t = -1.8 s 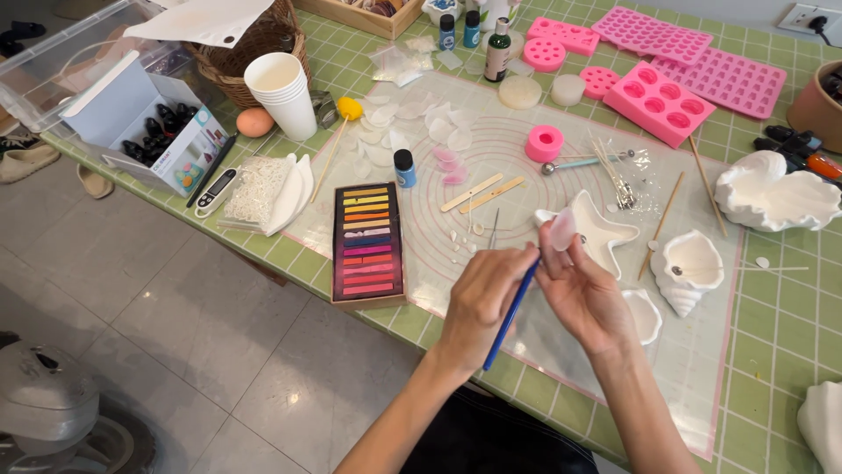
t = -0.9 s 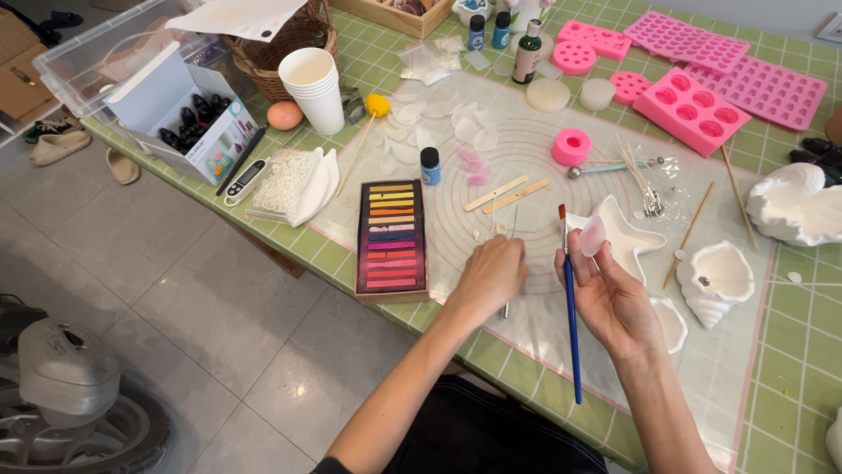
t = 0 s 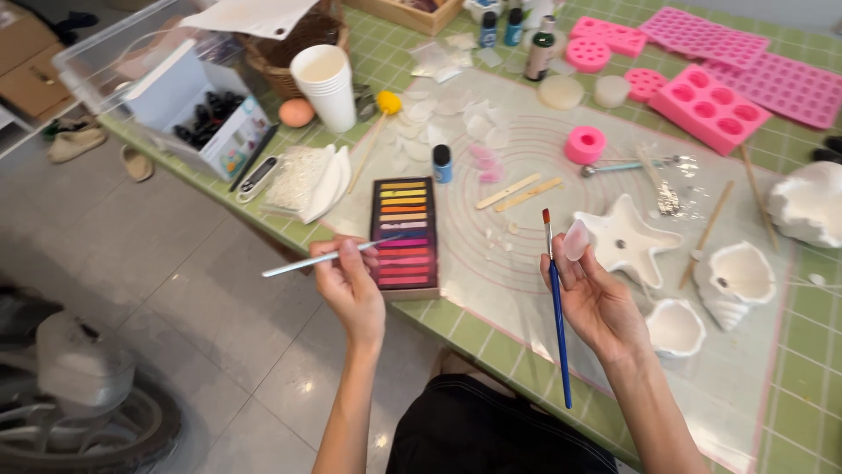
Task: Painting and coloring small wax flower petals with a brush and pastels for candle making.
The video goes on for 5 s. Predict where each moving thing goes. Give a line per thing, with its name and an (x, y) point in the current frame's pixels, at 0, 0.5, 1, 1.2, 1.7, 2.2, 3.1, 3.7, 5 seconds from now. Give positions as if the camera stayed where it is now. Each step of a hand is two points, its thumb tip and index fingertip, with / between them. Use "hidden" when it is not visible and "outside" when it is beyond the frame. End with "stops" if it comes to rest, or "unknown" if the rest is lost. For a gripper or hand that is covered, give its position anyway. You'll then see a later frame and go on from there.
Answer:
blue paintbrush: (556, 308) (516, 311) (523, 310) (525, 310) (528, 310) (530, 310) (521, 313) stops
pink wax petal: (575, 241) (525, 246) (535, 245) (535, 244) (539, 244) (541, 244) (530, 248) stops
slim silver metal craft tool: (329, 257) (365, 259) (366, 253) (366, 252) (357, 253) (351, 260) (364, 258) (345, 257) (337, 259)
left hand: (348, 243)/(353, 248) (383, 246)/(384, 254) (381, 242)/(382, 250) (381, 241)/(382, 248) (372, 243)/(378, 248) (365, 248)/(369, 251) (381, 247)/(385, 252) (359, 243)/(363, 250) (352, 245)/(354, 250)
right hand: (593, 250)/(580, 234) (543, 251)/(528, 239) (551, 253)/(538, 240) (553, 252)/(542, 242) (556, 254)/(543, 243) (558, 255)/(543, 241) (547, 257)/(534, 245) stops

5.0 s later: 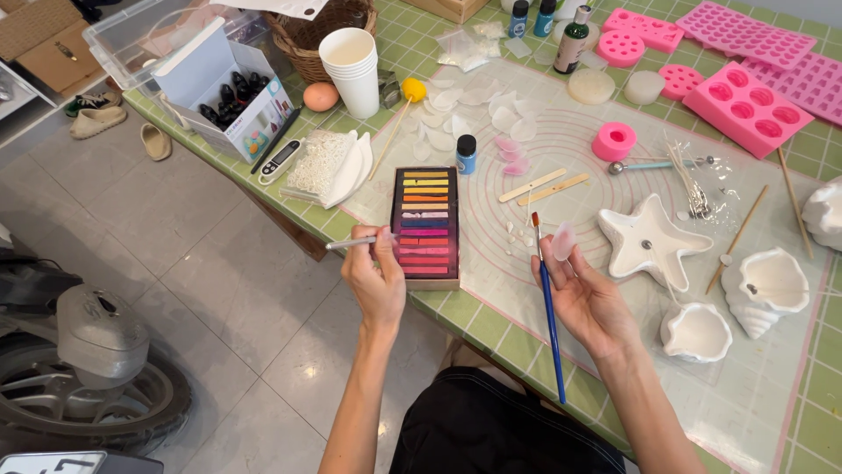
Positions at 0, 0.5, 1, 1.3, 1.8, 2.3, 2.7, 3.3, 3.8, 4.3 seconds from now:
blue paintbrush: (549, 307) (549, 309) (545, 310) (546, 311) (548, 311) (556, 307) (639, 279) (605, 288) (420, 234) (428, 206)
pink wax petal: (562, 244) (561, 246) (557, 245) (559, 246) (561, 246) (571, 243) (681, 207) (636, 220) (551, 238) (529, 258)
slim silver metal craft tool: (374, 240) (368, 239) (367, 239) (367, 242) (366, 240) (381, 245) (456, 252) (604, 268) stops
left hand: (383, 229)/(385, 234) (381, 228)/(385, 232) (374, 228)/(377, 235) (374, 231)/(377, 238) (373, 228)/(375, 235) (380, 234)/(383, 239) (528, 276)/(559, 254) (581, 293)/(603, 277) (441, 233)/(444, 230) (443, 203)/(436, 211)
right hand: (580, 252)/(567, 241) (580, 253)/(563, 237) (574, 254)/(560, 240) (576, 255)/(561, 242) (579, 256)/(564, 242) (590, 252)/(573, 235) (705, 223)/(688, 200) (659, 231)/(644, 219) (571, 249)/(556, 237) (548, 263)/(529, 257)

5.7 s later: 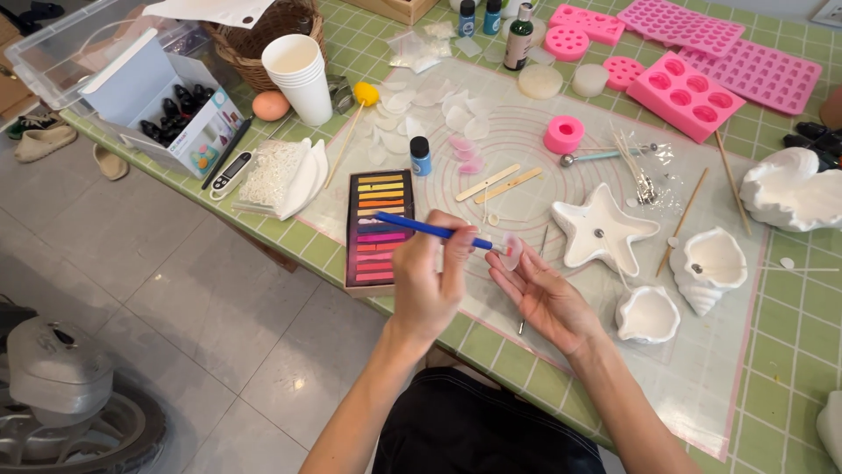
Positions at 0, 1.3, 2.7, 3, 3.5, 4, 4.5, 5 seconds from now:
blue paintbrush: (443, 233) (471, 256) (518, 293) (491, 247) (489, 250) (491, 258) (484, 280) (487, 278)
pink wax petal: (510, 252) (520, 249) stops
left hand: (468, 227)/(465, 233) (500, 240)/(496, 245) (539, 287)/(527, 277) (510, 247)/(505, 247) (513, 251)/(506, 253) (519, 256)/(507, 257) (514, 265)/(499, 260) (514, 256)/(501, 265)
right hand: (530, 262)/(513, 239) (539, 255)/(520, 238) (547, 256)/(525, 240) (539, 259)/(520, 240) stops

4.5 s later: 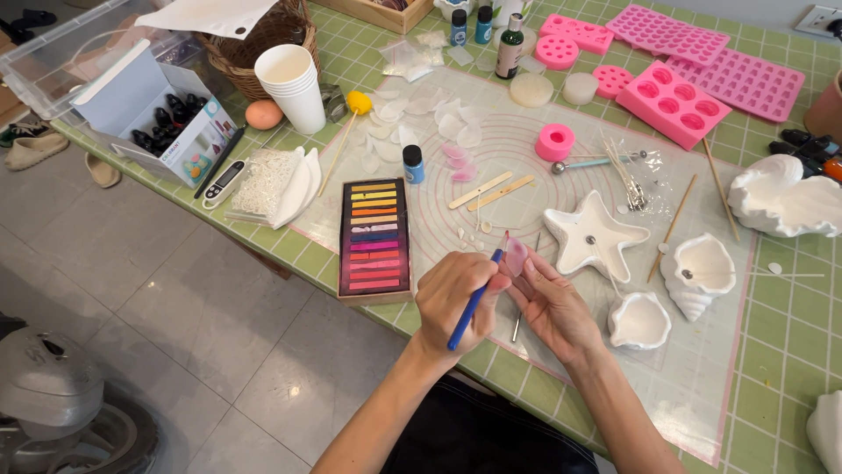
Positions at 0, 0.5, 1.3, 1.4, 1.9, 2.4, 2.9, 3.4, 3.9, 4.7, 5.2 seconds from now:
blue paintbrush: (479, 291) (482, 289) (489, 272) (485, 264) (492, 276) (499, 288) (493, 289) (503, 285) (500, 282) (470, 174) (501, 151)
pink wax petal: (514, 255) (516, 256) (523, 253) (521, 253) (522, 254) (524, 254) (531, 253) (529, 254) (528, 254) (542, 177) (552, 164)
left hand: (509, 276)/(493, 272) (508, 267)/(495, 276) (516, 262)/(502, 274) (509, 253)/(499, 268) (518, 264)/(505, 271) (530, 278)/(511, 272) (530, 278)/(514, 273) (542, 276)/(523, 270) (533, 273)/(518, 276) (478, 167)/(477, 166) (517, 147)/(511, 152)
right hand: (533, 267)/(515, 245) (532, 265)/(514, 242) (540, 259)/(519, 241) (538, 261)/(519, 241) (537, 264)/(521, 243) (541, 262)/(524, 242) (547, 261)/(527, 239) (549, 265)/(535, 259) (547, 263)/(529, 250) (551, 186)/(545, 163) (560, 179)/(551, 159)

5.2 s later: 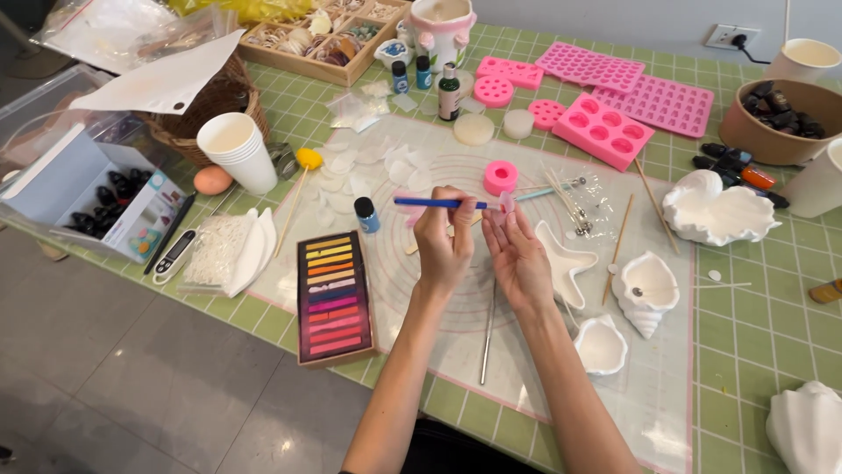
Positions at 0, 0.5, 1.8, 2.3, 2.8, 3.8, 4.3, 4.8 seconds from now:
blue paintbrush: (453, 203) (443, 211) (441, 225) (436, 225) (442, 217) (439, 209) stops
left hand: (467, 197)/(463, 202) (462, 199)/(459, 199) (455, 211)/(452, 212) (456, 208)/(450, 211) (462, 207)/(460, 214) (461, 205)/(461, 211) (449, 199)/(452, 205) (454, 199)/(458, 206)

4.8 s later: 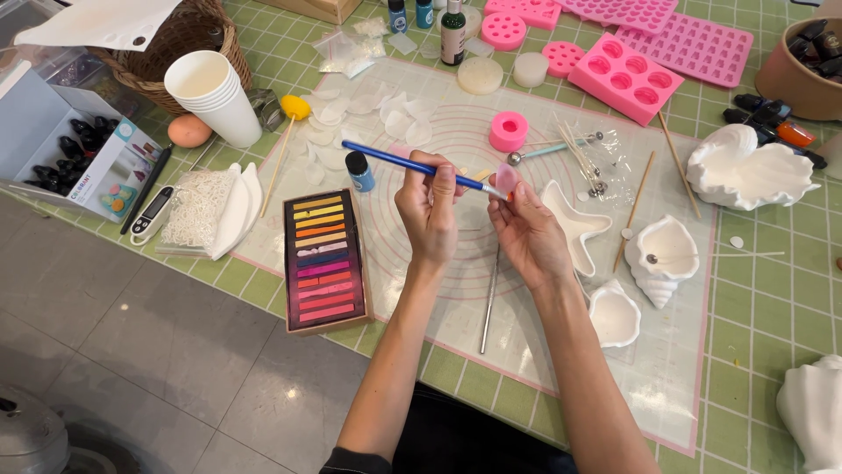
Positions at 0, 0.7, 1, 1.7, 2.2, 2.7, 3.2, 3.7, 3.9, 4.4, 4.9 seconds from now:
blue paintbrush: (426, 170) (464, 194) (458, 195) (458, 206) (453, 202) (436, 191) (391, 160) (388, 149) (373, 148) (409, 143) (390, 107)
pink wax petal: (505, 180) (509, 183) (506, 183) (509, 182) (509, 182) (509, 179) (494, 187) (497, 186) (497, 185) (494, 186) (487, 187)
left hand: (448, 163)/(454, 172) (490, 185)/(484, 192) (481, 184)/(476, 189) (486, 188)/(477, 192) (479, 182)/(473, 190) (465, 177)/(463, 184) (415, 154)/(420, 161) (398, 140)/(406, 149) (381, 140)/(391, 147) (438, 144)/(436, 154) (420, 110)/(420, 122)
right hand: (525, 187)/(507, 171) (525, 187)/(510, 172) (522, 188)/(508, 172) (523, 187)/(513, 168) (521, 186)/(512, 169) (523, 187)/(514, 168) (496, 201)/(519, 153) (497, 200)/(526, 149) (498, 199)/(527, 149) (495, 200)/(527, 147) (488, 204)/(523, 147)

